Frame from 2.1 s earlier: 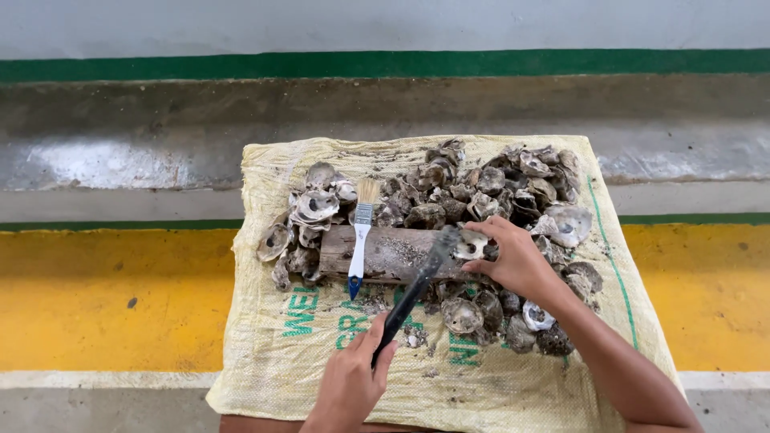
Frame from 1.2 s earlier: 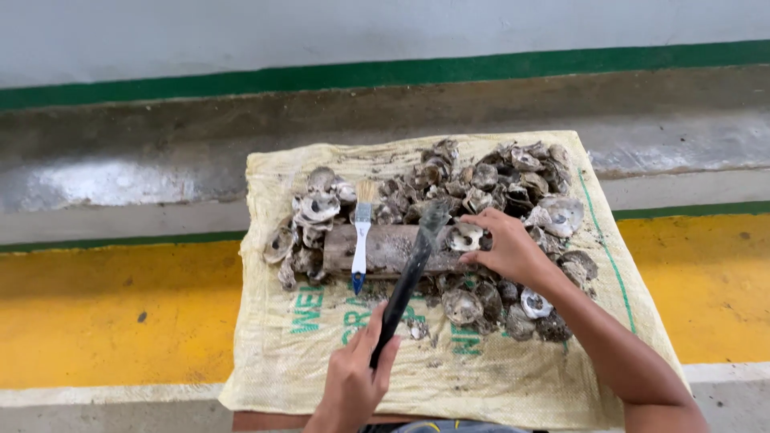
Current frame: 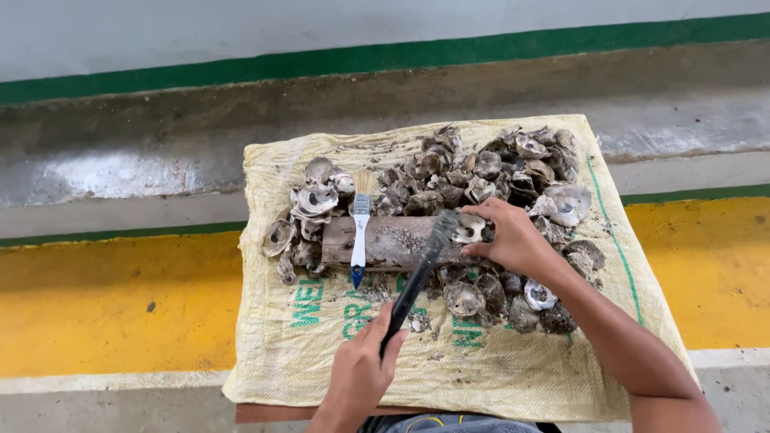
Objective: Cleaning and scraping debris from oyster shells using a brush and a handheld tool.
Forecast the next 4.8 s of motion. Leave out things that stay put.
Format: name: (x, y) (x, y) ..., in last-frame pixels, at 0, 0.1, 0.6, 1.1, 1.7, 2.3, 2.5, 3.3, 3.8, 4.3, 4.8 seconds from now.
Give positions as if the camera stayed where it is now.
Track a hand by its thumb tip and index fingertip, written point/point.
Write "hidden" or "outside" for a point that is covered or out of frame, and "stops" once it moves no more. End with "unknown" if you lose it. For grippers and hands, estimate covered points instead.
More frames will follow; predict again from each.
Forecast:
black-handled hammer: (414, 286) (387, 261) (413, 253) (412, 267) stops
white and blue paintbrush: (361, 227) (361, 227) (361, 227) (361, 227) (430, 164) (429, 171) (444, 183) (435, 178) (431, 196) (446, 192) (434, 183)
oyster shell with a hole: (470, 229) (479, 215) (501, 168) (481, 161) (470, 158) (464, 167) (467, 166) (469, 158) (468, 158) (466, 164) (468, 156)
left hand: (402, 330)/(389, 297) (387, 316)/(374, 287) (412, 262)/(400, 238) (342, 276)/(369, 260) (428, 175)/(418, 160) (448, 186)/(442, 175) (450, 194)/(447, 182) (443, 192)/(438, 183) (443, 201)/(439, 197) (453, 200)/(449, 195) (439, 193)/(437, 187)
right hand: (463, 253)/(462, 209) (469, 246)/(468, 212) (486, 188)/(493, 145) (504, 149)/(481, 131) (493, 149)/(466, 144) (485, 153)/(459, 142) (487, 152)/(460, 145) (491, 149)/(469, 139) (487, 149)/(466, 138) (485, 152)/(463, 141) (492, 147)/(468, 134)

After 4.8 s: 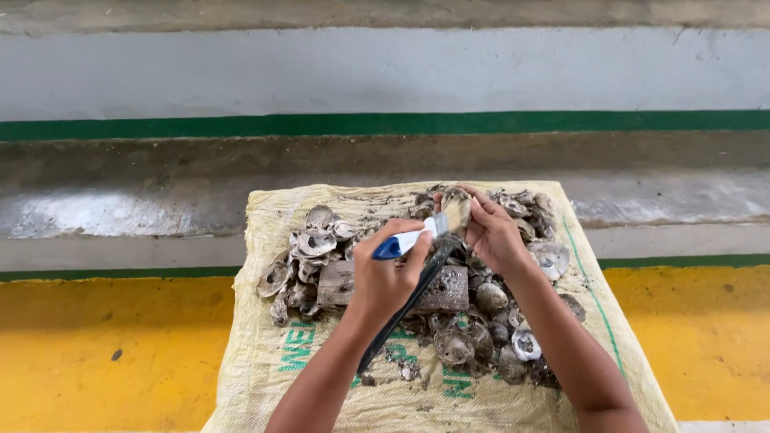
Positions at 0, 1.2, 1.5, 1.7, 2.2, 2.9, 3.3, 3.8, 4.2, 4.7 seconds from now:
white and blue paintbrush: (426, 229) (448, 240) (442, 231) (433, 236) (425, 223) (427, 230) (435, 227) (437, 233) (433, 223) (444, 237)
left hand: (431, 237)/(429, 232) (451, 251)/(449, 241) (450, 242)/(446, 232) (443, 245)/(441, 238) (438, 240)/(435, 229) (437, 242)/(435, 232) (442, 238)/(438, 227) (447, 243)/(443, 235) (446, 241)/(441, 230) (451, 245)/(446, 235)

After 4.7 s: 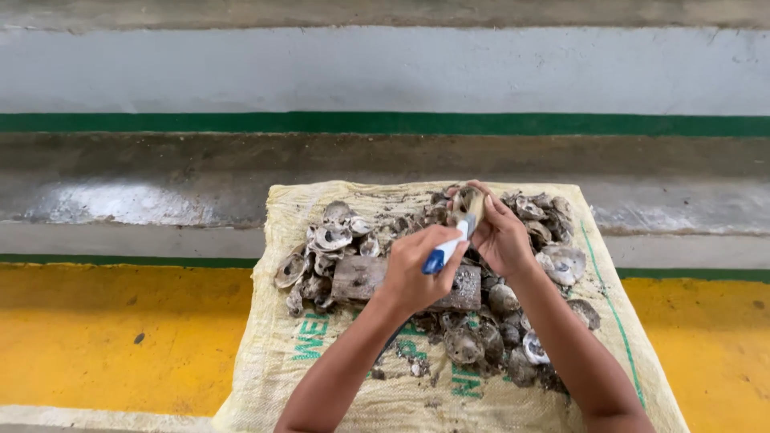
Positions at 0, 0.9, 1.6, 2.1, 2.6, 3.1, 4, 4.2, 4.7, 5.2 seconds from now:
white and blue paintbrush: (455, 236) (456, 234) (447, 231) (430, 215) (451, 229) (457, 228) (425, 217) (426, 217) (453, 232) (445, 231)
left hand: (461, 243)/(457, 233) (458, 245)/(456, 240) (455, 241)/(452, 233) (442, 228)/(439, 219) (453, 231)/(451, 222) (461, 236)/(457, 226) (434, 224)/(431, 213) (433, 223)/(432, 213) (458, 243)/(455, 227) (447, 244)/(452, 235)
right hand: (489, 195)/(466, 181) (487, 200)/(473, 185) (486, 200)/(472, 186) (484, 200)/(470, 186) (492, 197)/(474, 182) (490, 196)/(474, 180) (465, 220)/(476, 209) (461, 224)/(460, 204) (462, 226)/(464, 206) (464, 231)/(467, 211)

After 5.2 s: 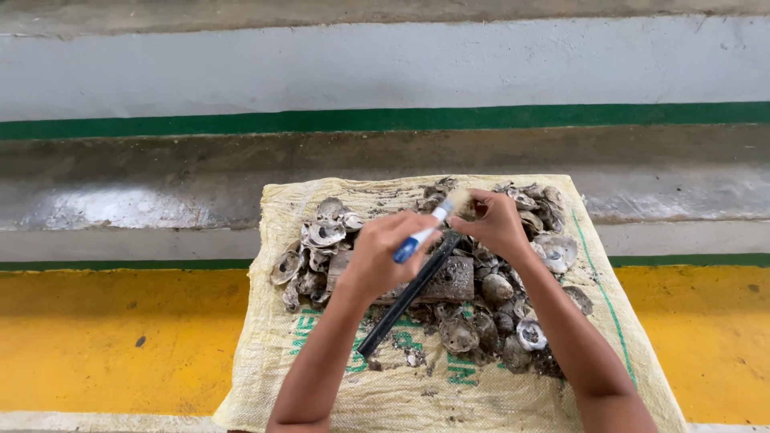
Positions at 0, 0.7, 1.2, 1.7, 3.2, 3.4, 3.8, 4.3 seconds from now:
white and blue paintbrush: (433, 221) (436, 223) (443, 231) (417, 214) (447, 218) (439, 211) (445, 216) (438, 216)
oyster shell with a hole: (467, 206) (463, 203) (470, 204) (462, 189) (487, 185) stops
left hand: (436, 234)/(440, 225) (425, 241)/(440, 232) (433, 236)/(446, 235) (415, 227)/(427, 220) (450, 234)/(452, 218) (443, 226)/(444, 208) (446, 231)/(448, 216) (446, 230)/(444, 215)
right hand: (454, 222)/(456, 202) (460, 219)/(461, 216) (458, 219)/(464, 222) (460, 206)/(464, 203) (491, 178)/(482, 168) (491, 181)/(490, 176) (499, 177)/(494, 172) (492, 179)/(490, 176)

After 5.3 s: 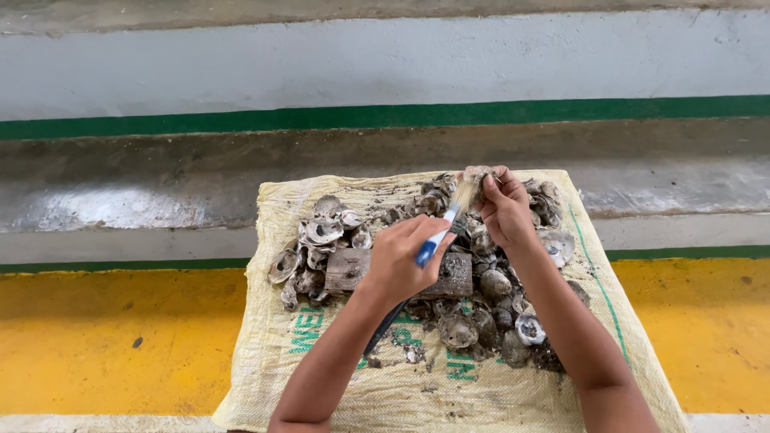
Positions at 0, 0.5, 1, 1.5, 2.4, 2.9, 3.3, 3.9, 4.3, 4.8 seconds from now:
white and blue paintbrush: (448, 219) (446, 222) (415, 207) (413, 206) (434, 218) (426, 220) (431, 225) (417, 217) (427, 212) (438, 214)
oyster shell with a hole: (479, 183) (476, 188) (472, 193) (467, 195) (472, 192) (473, 192) (472, 193) (475, 190) (475, 190) (478, 184)
left hand: (451, 235)/(448, 223) (449, 231)/(446, 221) (429, 221)/(425, 209) (420, 214)/(416, 203) (441, 235)/(440, 223) (423, 234)/(436, 227) (432, 243)/(444, 236) (424, 238)/(431, 223) (434, 231)/(432, 212) (440, 234)/(440, 218)

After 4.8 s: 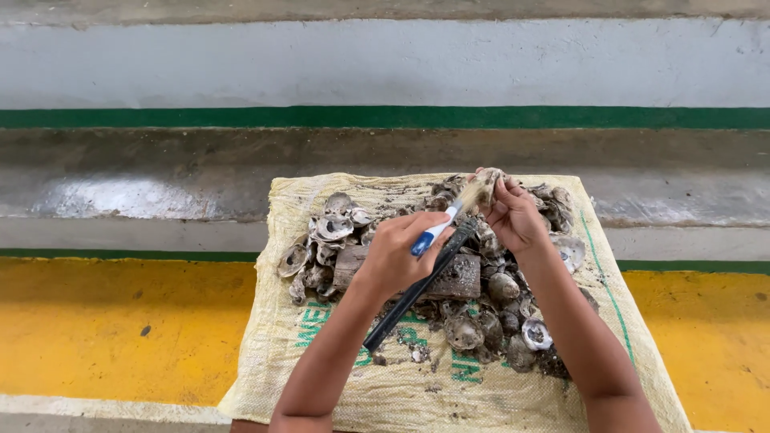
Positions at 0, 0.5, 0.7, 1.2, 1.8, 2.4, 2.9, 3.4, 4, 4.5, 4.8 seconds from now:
white and blue paintbrush: (449, 215) (449, 222) (441, 223) (460, 231) (453, 232) (438, 225) (452, 220) (448, 222) (438, 221) (463, 232) (460, 230)
left hand: (450, 236)/(450, 220) (451, 238)/(456, 223) (447, 241)/(449, 225) (443, 239)/(462, 240) (442, 249)/(464, 241) (436, 246)/(446, 230) (453, 239)/(453, 221) (454, 237)/(456, 222) (447, 233)/(448, 218) (463, 244)/(467, 233) (457, 237)/(461, 233)
right hand: (500, 180)/(487, 173) (496, 183)/(493, 177) (510, 173)/(508, 172) (507, 174)/(499, 172) (502, 176)/(494, 175) (499, 180)/(498, 172) (501, 177)/(504, 174) (507, 176)/(507, 175) (505, 176)/(506, 174) (505, 174)/(496, 176) (503, 176)/(492, 178)

